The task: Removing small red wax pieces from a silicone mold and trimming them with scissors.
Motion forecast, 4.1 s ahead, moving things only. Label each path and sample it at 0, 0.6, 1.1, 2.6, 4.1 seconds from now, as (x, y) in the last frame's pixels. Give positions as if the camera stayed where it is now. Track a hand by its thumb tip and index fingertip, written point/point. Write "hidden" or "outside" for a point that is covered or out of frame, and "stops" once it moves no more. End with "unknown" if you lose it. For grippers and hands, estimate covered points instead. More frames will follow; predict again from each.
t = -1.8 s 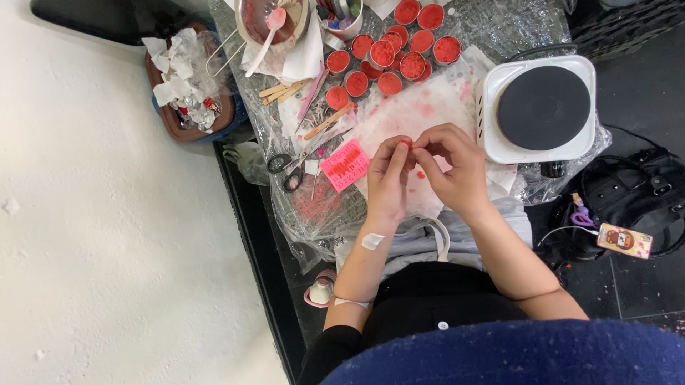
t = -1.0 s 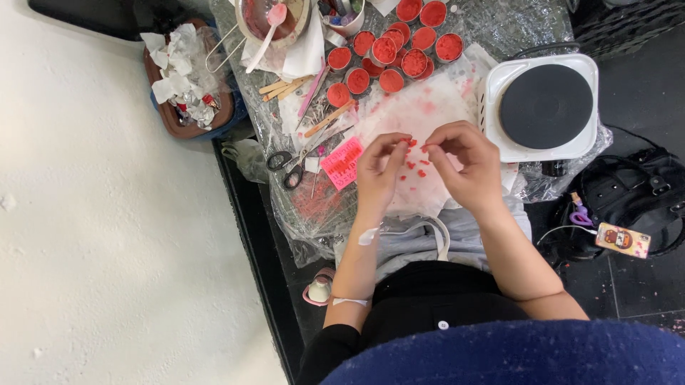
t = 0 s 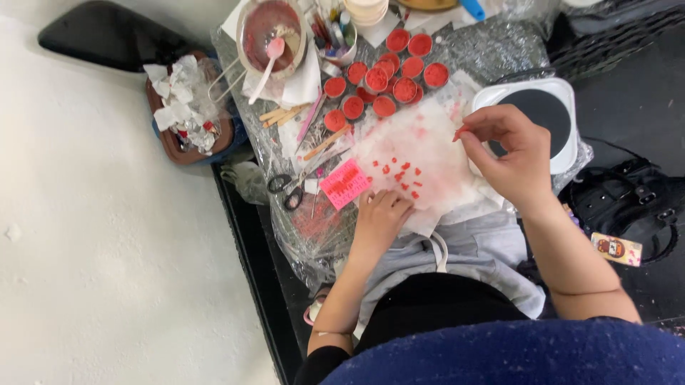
pink silicone alphabet mold: (346, 183) (346, 183) (346, 183) (328, 231) (363, 245)
red wax strip of molded letters: (346, 184) (346, 184) (346, 184) (344, 204) (370, 208)
small red wax scrap: (457, 136) outside hidden hidden hidden
left hand: (412, 211)/(408, 206) (396, 38)/(391, 29) (312, 126)/(304, 112) (345, 205)/(333, 185) (370, 202)/(366, 193)
right hand: (466, 135)/(470, 121) outside (430, 60)/(427, 49) (376, 190)/(371, 168) (394, 200)/(386, 194)

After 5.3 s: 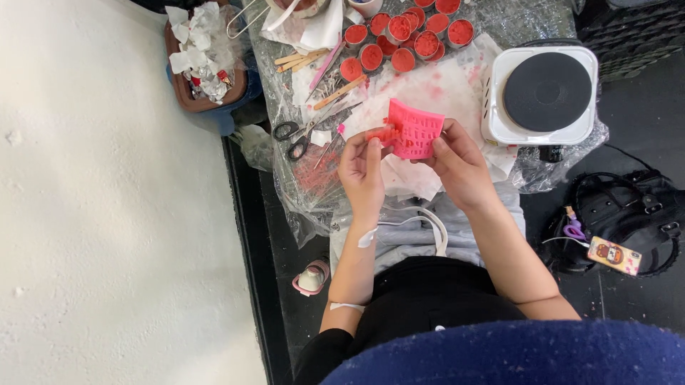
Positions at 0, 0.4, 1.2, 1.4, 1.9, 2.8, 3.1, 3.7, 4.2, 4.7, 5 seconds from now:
pink silicone alphabet mold: (414, 129) (414, 131) (414, 131) (413, 131) (414, 130) (416, 131) (417, 130) (394, 92) stops
red wax strip of molded letters: (383, 134) (382, 135) (378, 135) (377, 134) (375, 134) (365, 134) (359, 134) (346, 137) (365, 134) (384, 142) (386, 145)
left hand: (374, 142)/(377, 133) (373, 141)/(375, 133) (361, 140)/(368, 132) (359, 140)/(365, 133) (358, 141)/(363, 134) (337, 141)/(342, 133) (330, 141)/(336, 133) (318, 144)/(328, 133) (372, 146)/(347, 125) (393, 154)/(359, 124) (392, 154)/(359, 127)
right hand: (438, 138)/(426, 127) (439, 138)/(427, 127) (442, 134)/(431, 123) (441, 133)/(429, 122) (443, 132)/(431, 122) (449, 129)/(438, 121) (449, 128)/(439, 120) (418, 85)/(416, 79) (408, 130)/(393, 130) (411, 146)/(406, 144) (412, 147)/(407, 146)

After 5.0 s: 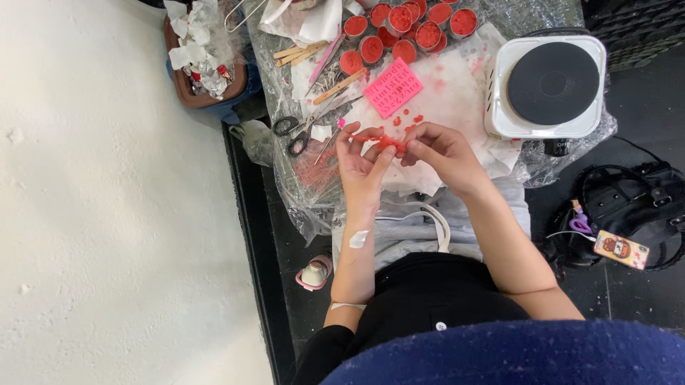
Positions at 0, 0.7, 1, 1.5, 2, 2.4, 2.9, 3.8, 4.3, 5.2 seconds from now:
red wax strip of molded letters: (385, 142) (384, 145) (383, 145) (384, 150) (386, 150) (387, 150) (387, 150) (390, 145) (388, 146) (355, 151)
left hand: (391, 152)/(358, 124) (372, 145)/(352, 125) (369, 145)/(354, 127) (374, 143)/(357, 123) (371, 142)/(354, 124) (367, 143)/(350, 124) (363, 141)/(346, 124) (372, 148)/(369, 133) (384, 155)/(376, 136) (351, 156)/(342, 140)
right hand: (412, 144)/(406, 144) (412, 140)/(407, 141) (409, 141)/(403, 142) (398, 149)/(395, 142) (398, 149)/(396, 142) (398, 149)/(396, 143) (398, 149)/(396, 143) (403, 143)/(399, 138) (404, 145)/(402, 135) (362, 127)/(362, 129)

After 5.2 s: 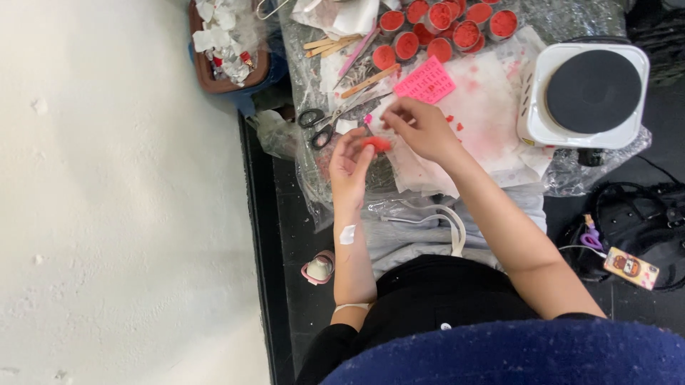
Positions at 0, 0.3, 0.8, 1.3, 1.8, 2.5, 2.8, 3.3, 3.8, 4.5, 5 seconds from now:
black-handled scissors: (335, 114) (335, 114) (335, 114) (335, 114) (335, 114) (341, 106) (345, 107) (385, 91) (403, 120) (417, 116) (432, 145)
red wax strip of molded letters: (376, 143) (352, 141) (352, 138) (387, 135) (387, 136) (355, 150) (361, 157) (384, 150) (380, 128) (385, 146) (390, 130)
left hand: (371, 148)/(363, 130) (338, 147)/(339, 145) (343, 148)/(334, 136) (382, 146)/(366, 136) (387, 146)/(374, 128) (358, 156)/(341, 140) (361, 162)/(352, 150) (384, 158)/(372, 149) (376, 133)/(374, 123) (380, 150)/(376, 141) (389, 135)/(381, 122)
right hand: (386, 118)/(385, 121) (338, 130)/(329, 112) (341, 120)/(327, 105) (398, 145)/(393, 140) (407, 140)/(399, 140) (318, 142)/(306, 125) (325, 142)/(318, 123) (423, 85)/(428, 70) (428, 133)/(424, 125) (407, 163)/(404, 127) (439, 181)/(446, 150)

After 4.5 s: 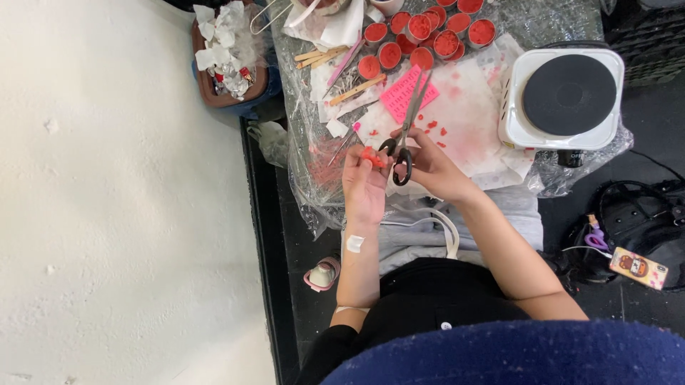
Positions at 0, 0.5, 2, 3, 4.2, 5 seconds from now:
black-handled scissors: (406, 126) (422, 154) (429, 173) (448, 154) (432, 113) (436, 142)
red wax strip of molded letters: (374, 157) (379, 142) (398, 141) (401, 134) (393, 140) (395, 143)
left hand: (369, 161)/(365, 153) (378, 146)/(369, 135) (396, 150)/(392, 135) (399, 142)/(393, 126) (396, 150)/(393, 135) (393, 149)/(392, 134)
right hand: (396, 173)/(391, 138) (429, 189)/(433, 159) (446, 205)/(442, 180) (441, 196)/(441, 168) (426, 143)/(439, 121) (426, 171)/(428, 147)

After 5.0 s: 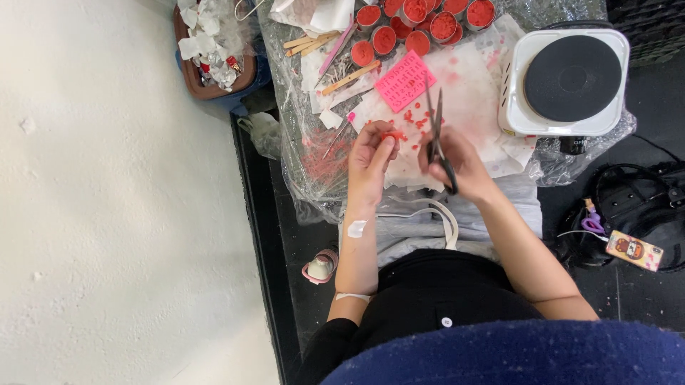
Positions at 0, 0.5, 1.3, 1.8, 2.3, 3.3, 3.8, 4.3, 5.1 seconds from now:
black-handled scissors: (436, 134) (413, 156) (415, 163) (418, 168) (417, 169) (425, 171) (424, 171) (426, 170) (453, 112)
red wax strip of molded letters: (393, 135) (391, 132) (383, 130) (378, 126) (379, 125) (393, 126) (392, 128) (400, 131) (423, 130)
left hand: (391, 141)/(389, 126) (388, 138)/(386, 126) (385, 136)/(380, 116) (381, 135)/(369, 111) (381, 133)/(369, 107) (389, 141)/(385, 110) (388, 151)/(383, 111) (388, 154)/(389, 114) (421, 144)/(419, 117)
right hand: (425, 165)/(427, 139) (422, 198)/(410, 177) (424, 202)/(416, 185) (427, 204)/(419, 188) (428, 206)/(421, 190) (439, 208)/(430, 192) (438, 207)/(431, 191) (441, 207)/(432, 192) (428, 140)/(445, 115)

